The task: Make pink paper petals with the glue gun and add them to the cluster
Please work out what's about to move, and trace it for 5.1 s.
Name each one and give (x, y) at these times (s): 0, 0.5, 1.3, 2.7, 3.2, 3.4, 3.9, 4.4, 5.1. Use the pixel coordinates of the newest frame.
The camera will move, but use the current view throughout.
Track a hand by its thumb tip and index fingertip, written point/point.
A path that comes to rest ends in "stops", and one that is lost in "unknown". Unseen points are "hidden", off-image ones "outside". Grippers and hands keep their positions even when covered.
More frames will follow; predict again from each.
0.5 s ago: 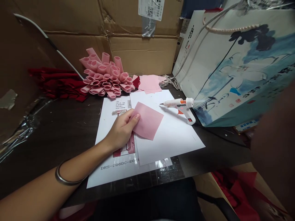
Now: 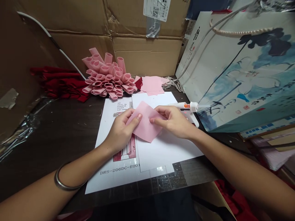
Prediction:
pink paper sheet: (146, 122) (149, 127) (146, 127) (151, 125) stops
left hand: (143, 115)/(142, 119) (145, 124)/(145, 116) (148, 122)/(149, 113) (147, 132)/(149, 121) (147, 133)/(150, 122) (148, 135)/(149, 122) stops
right hand: (151, 120)/(150, 121) (154, 125)/(155, 109) (150, 135)/(154, 134) (158, 129)/(152, 128) (158, 128)/(154, 126) (158, 128)/(154, 125) (161, 126)/(154, 122) (159, 129)/(153, 124) (160, 127)/(154, 122)

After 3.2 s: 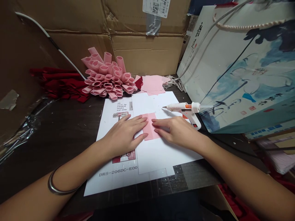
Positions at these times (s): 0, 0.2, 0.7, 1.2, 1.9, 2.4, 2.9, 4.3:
left hand: (146, 134)/(150, 122) (148, 137)/(149, 122) (147, 138)/(150, 121) (149, 138)/(151, 121) (148, 139)/(151, 121) (147, 132)/(152, 124) (150, 136)/(148, 115) (150, 137)/(148, 116)
right hand: (158, 129)/(154, 127) (158, 129)/(154, 126) (161, 127)/(154, 122) (159, 130)/(153, 125) (160, 128)/(154, 123) (158, 130)/(153, 123) (164, 125)/(157, 115) (158, 128)/(154, 123)

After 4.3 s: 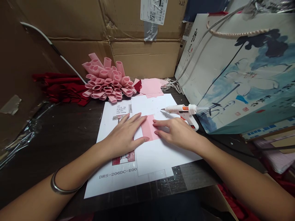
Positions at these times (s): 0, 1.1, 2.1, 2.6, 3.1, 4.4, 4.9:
left hand: (150, 138)/(147, 118) (149, 138)/(146, 117) (149, 138)/(146, 118) (138, 131)/(146, 119) (146, 133)/(147, 119) (139, 124)/(141, 120) (140, 123)/(143, 114)
right hand: (157, 130)/(153, 125) (156, 129)/(152, 123) (154, 132)/(144, 133) (155, 138)/(149, 136) (158, 153)/(148, 151) (151, 138)/(141, 138) (151, 138)/(142, 138)

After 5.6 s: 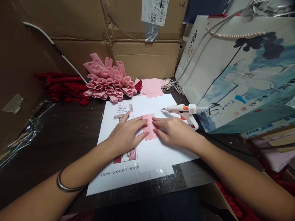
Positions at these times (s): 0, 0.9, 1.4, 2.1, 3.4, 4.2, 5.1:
white hot glue gun: (183, 111) (183, 111) (185, 112) (176, 109) (169, 109) (170, 110) (184, 127)
right hand: (157, 129)/(152, 126) (184, 127)/(194, 109) (178, 118)/(177, 116) (172, 113)/(171, 114) (167, 114)/(171, 118) (168, 116)/(179, 121) (180, 134)/(181, 134)

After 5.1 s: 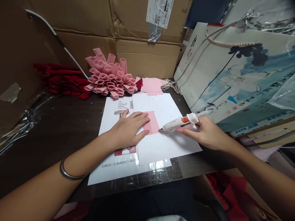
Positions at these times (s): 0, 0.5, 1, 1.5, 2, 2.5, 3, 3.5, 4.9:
white hot glue gun: (183, 123) (182, 123) (182, 123) (182, 122) (181, 121) (183, 118) (180, 114) (178, 111) (178, 104)
right hand: (178, 129)/(179, 130) (178, 131)/(179, 131) (178, 130)/(180, 132) (178, 130)/(178, 129) (177, 128)/(178, 129) (179, 128)/(174, 123) (176, 123)/(173, 121) (173, 120)/(173, 119) (170, 121)/(165, 123)

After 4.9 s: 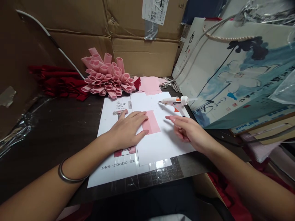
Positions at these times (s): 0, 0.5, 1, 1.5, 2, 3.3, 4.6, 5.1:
pink paper sheet: (151, 122) (150, 122) (148, 122) (147, 121) stops
left hand: (148, 130)/(150, 120) (148, 130)/(150, 121) (148, 131)/(150, 117) (148, 131)/(145, 119) (143, 131)/(142, 119) (139, 125)/(146, 118) (141, 123)/(147, 117) (142, 119)/(142, 109)
right hand: (170, 120)/(165, 122) (157, 114)/(156, 122) (154, 123)/(147, 116) (152, 127)/(145, 117) (151, 129)/(144, 118) (152, 138)/(145, 130) (140, 157)/(146, 137) (150, 131)/(146, 129)

